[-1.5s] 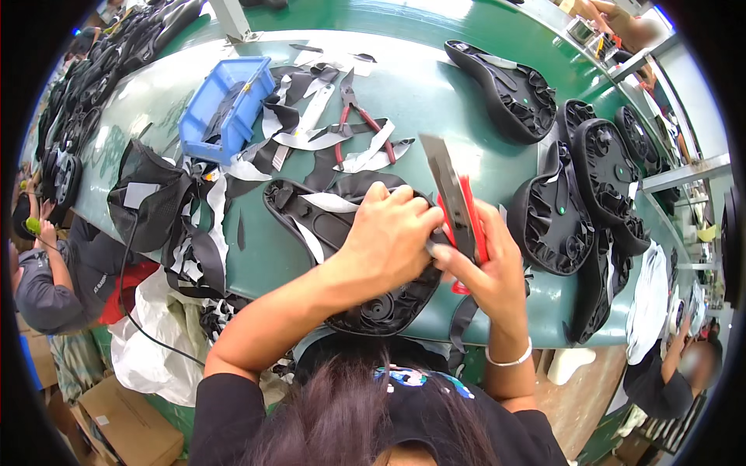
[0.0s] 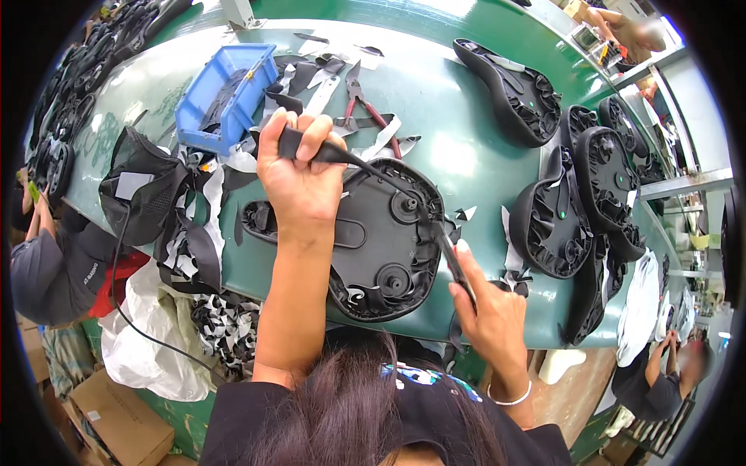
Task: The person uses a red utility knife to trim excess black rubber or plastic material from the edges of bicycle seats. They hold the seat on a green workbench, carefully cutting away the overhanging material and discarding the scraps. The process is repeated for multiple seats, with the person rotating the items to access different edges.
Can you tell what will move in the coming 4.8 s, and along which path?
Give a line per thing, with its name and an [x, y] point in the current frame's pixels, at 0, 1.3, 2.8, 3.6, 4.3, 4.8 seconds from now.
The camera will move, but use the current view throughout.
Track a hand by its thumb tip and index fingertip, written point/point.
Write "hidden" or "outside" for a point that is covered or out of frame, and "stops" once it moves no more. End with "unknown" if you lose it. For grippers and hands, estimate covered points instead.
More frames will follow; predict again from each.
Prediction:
red utility knife: [456, 266] [486, 281] [472, 322] [564, 71] [559, 101] [490, 241]
black bicycle seat: [364, 239] [391, 297] [384, 241] [396, 10] stops
black bicycle seat with green dot: hidden hidden hidden [577, 76] [518, 36] [380, 221]
black strip of cover material: [332, 155] [419, 238] [439, 277] [391, 126] hidden hidden
left hand: [278, 110]/[280, 135] [405, 244]/[394, 225] [419, 286]/[418, 279] [436, 136]/[429, 138] [427, 109]/[424, 100] [376, 159]/[378, 153]
right hand: [455, 283]/[463, 238] [499, 299]/[486, 261] [483, 344]/[468, 317] [555, 60]/[556, 64] [554, 86]/[546, 89] [488, 259]/[497, 221]

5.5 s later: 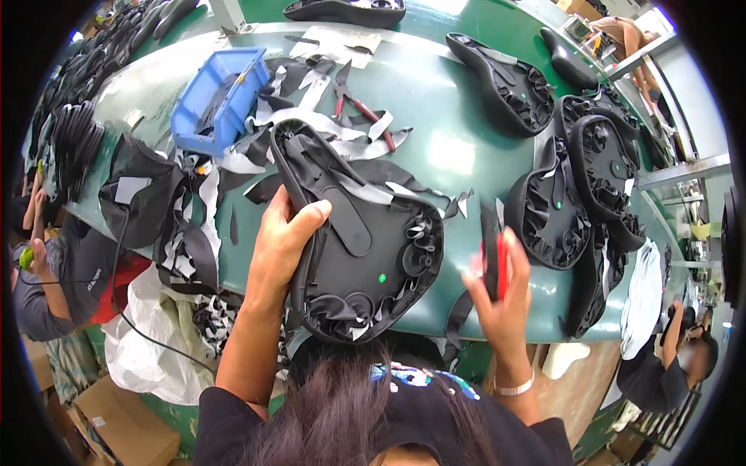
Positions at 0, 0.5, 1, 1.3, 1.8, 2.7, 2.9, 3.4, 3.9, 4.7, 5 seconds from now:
red utility knife: [493, 250] [471, 213] [448, 273] [458, 256] [458, 218] [482, 250] [483, 302] [572, 193] [520, 31] [532, 55] [528, 42]
black bicycle seat with green dot: [361, 245] [358, 265] [364, 263] [357, 246] [366, 229] [400, 273] [406, 280] [398, 180] outside stops
black bicycle seat with green dot: [569, 61] [569, 61] [569, 61] [569, 61] [569, 61] [569, 61] [569, 61] [569, 61] [501, 10] [422, 68] [423, 67]
black bicycle seat with green dot: hidden hidden [571, 71] [571, 71] [571, 71] [571, 71] [571, 71] [571, 71] [571, 71] [540, 45] [537, 34]
black strip of cover material: hidden hidden [380, 196] [405, 190] [336, 164] [452, 162] [394, 132] [341, 124] [437, 158] hidden hidden
left hand: [324, 203]/[325, 187] [415, 230]/[401, 211] [352, 142]/[364, 176] [397, 208]/[386, 192] [312, 122]/[348, 142] [468, 149]/[455, 172] [332, 24]/[348, 58] [358, 119]/[359, 126] [435, 181]/[440, 153] [377, 89]/[350, 68] [368, 83]/[354, 67]
right hand: [466, 279]/[492, 236] [448, 246]/[467, 194] [454, 304]/[450, 264] [464, 278]/[462, 236] [478, 246]/[465, 208] [500, 276]/[489, 237] [482, 326]/[496, 283] [545, 202]/[565, 176] [509, 22]/[516, 22] [542, 66]/[539, 51] [550, 48]/[545, 42]

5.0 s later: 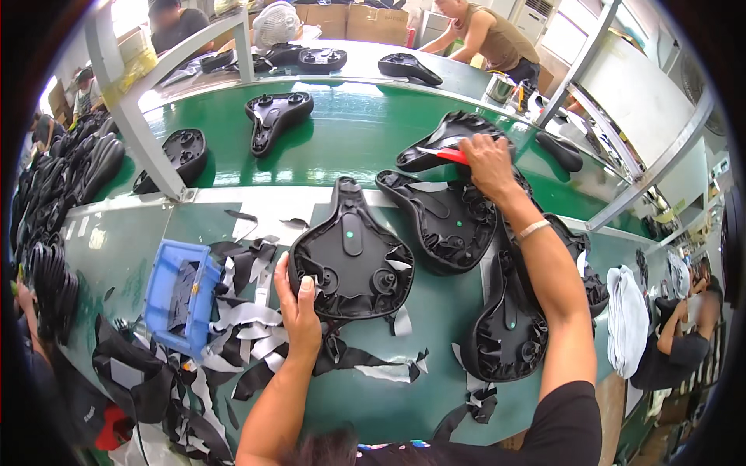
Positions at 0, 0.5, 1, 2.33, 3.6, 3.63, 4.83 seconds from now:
red utility knife: [450, 155] [496, 298] [435, 381] [437, 394] [404, 401] [383, 398] [416, 384]
black bicycle seat with green dot: [351, 256] [368, 321] [325, 398] [333, 426] [347, 417] [348, 414] [372, 418]
black bicycle seat with green dot: [457, 142] [523, 247] stops
black strip of cover material: hidden hidden hidden [348, 386] [322, 380] [326, 377] [323, 407]
left hand: [305, 278]/[289, 254] [330, 360]/[311, 331] [314, 368]/[317, 338] [368, 398]/[357, 390] [322, 394]/[307, 387] [322, 394]/[307, 387] [293, 404]/[306, 392]
right hand: [472, 153]/[466, 147] [473, 331]/[488, 305] [438, 394]/[434, 376] [426, 417]/[434, 380] [399, 416]/[398, 382] [395, 411]/[391, 380] [432, 390]/[404, 376]

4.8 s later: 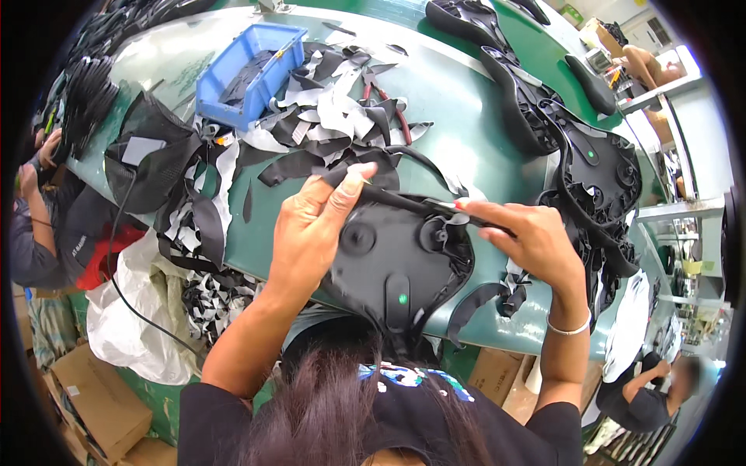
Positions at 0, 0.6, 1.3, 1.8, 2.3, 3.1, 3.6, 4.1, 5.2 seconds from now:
red utility knife: [476, 219] [472, 284] [547, 267] [453, 17] [430, 11] [495, 236] [493, 287] [471, 213] [453, 260]
black bicycle seat with green dot: [396, 266] [389, 277] [393, 202] outside outside outside outside outside hidden
black bicycle seat with green dot: [466, 21] [466, 21] [466, 21] [466, 21] outside [464, 192] [413, 222] [389, 249] [391, 218]
black strip of cover material: [379, 193] [429, 186] hidden hidden hidden hidden hidden hidden hidden
black strip of cover material: hidden hidden hidden hidden hidden hidden hidden [438, 220] [396, 137]
left hand: [351, 171]/[363, 175] [419, 143]/[421, 158] [357, 146]/[354, 156] [461, 195]/[450, 193] [449, 160]/[448, 173] [435, 147]/[428, 139] [366, 176]/[360, 163] [423, 229]/[424, 201] [376, 93]/[386, 127]
right hand: [487, 235]/[468, 203] [476, 314]/[481, 276] [523, 274]/[545, 253] [438, 6]/[447, 6] outside/[421, 5] [487, 259]/[486, 222] [467, 298]/[492, 264] [458, 237]/[489, 184] [457, 292]/[465, 252]

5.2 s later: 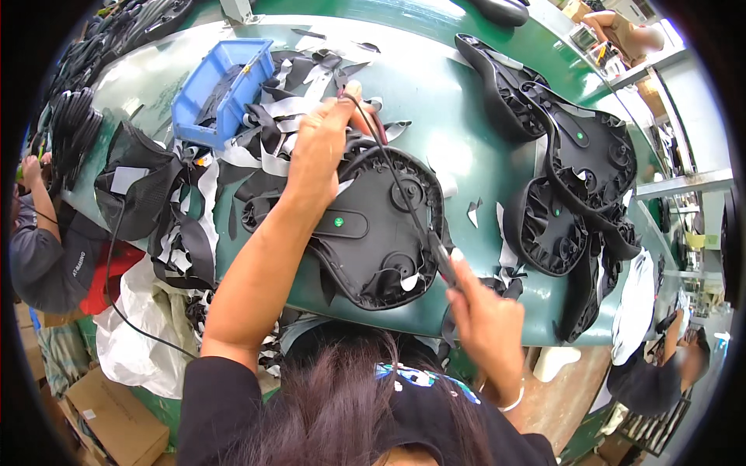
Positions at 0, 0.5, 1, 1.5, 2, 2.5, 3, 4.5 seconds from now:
red utility knife: [445, 262] [478, 218] [463, 221] [455, 300] [552, 267] [588, 166] outside [490, 220]
black bicycle seat with green dot: [367, 230] [379, 259] [378, 259] [378, 281] [375, 190] outside stops
black bicycle seat: [501, 10] [501, 10] [501, 10] [501, 10] [501, 10] [501, 10] [501, 10] [422, 196]
black strip of cover material: [375, 140] [244, 209] [391, 184] [310, 126] hidden hidden hidden hidden
left hand: [350, 96]/[365, 131] [142, 198]/[186, 253] [410, 187]/[395, 191] [253, 32]/[245, 48] [331, 138]/[320, 150] [395, 310]/[409, 289] [460, 182]/[452, 184] [431, 134]/[423, 135]
right hand: [451, 295]/[457, 253] [487, 237]/[459, 209] [483, 238]/[463, 204] [456, 324]/[469, 283] [528, 269]/[552, 248] [564, 170]/[588, 144] outside [495, 247]/[487, 210]

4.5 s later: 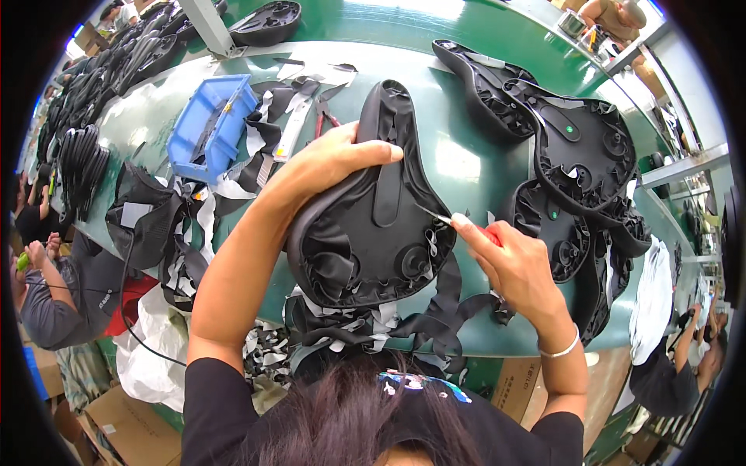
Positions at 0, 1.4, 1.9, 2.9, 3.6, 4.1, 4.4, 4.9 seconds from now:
red utility knife: [472, 230] [449, 245] [448, 249] [450, 253] [454, 213] [475, 261] [469, 313] [622, 243]
black bicycle seat: [373, 221] [357, 273] [349, 264] [349, 258] [327, 270] [373, 286] [386, 297] [373, 282]
black strip of cover material: hidden [401, 214] [370, 197] [381, 203] [269, 275] [390, 210] [362, 161] [347, 208]
left hand: [393, 152]/[393, 153] [413, 227]/[395, 225] [387, 201]/[390, 210] [385, 190]/[387, 170] [228, 240]/[283, 284] [417, 222]/[407, 222] [317, 85]/[326, 99] [360, 208]/[360, 204]
right hand: [482, 257]/[464, 220] [466, 272]/[459, 233] [462, 280]/[451, 238] [451, 274]/[452, 229] [473, 228]/[438, 207] [487, 283]/[475, 240] [468, 338]/[482, 295] [602, 235]/[612, 234]

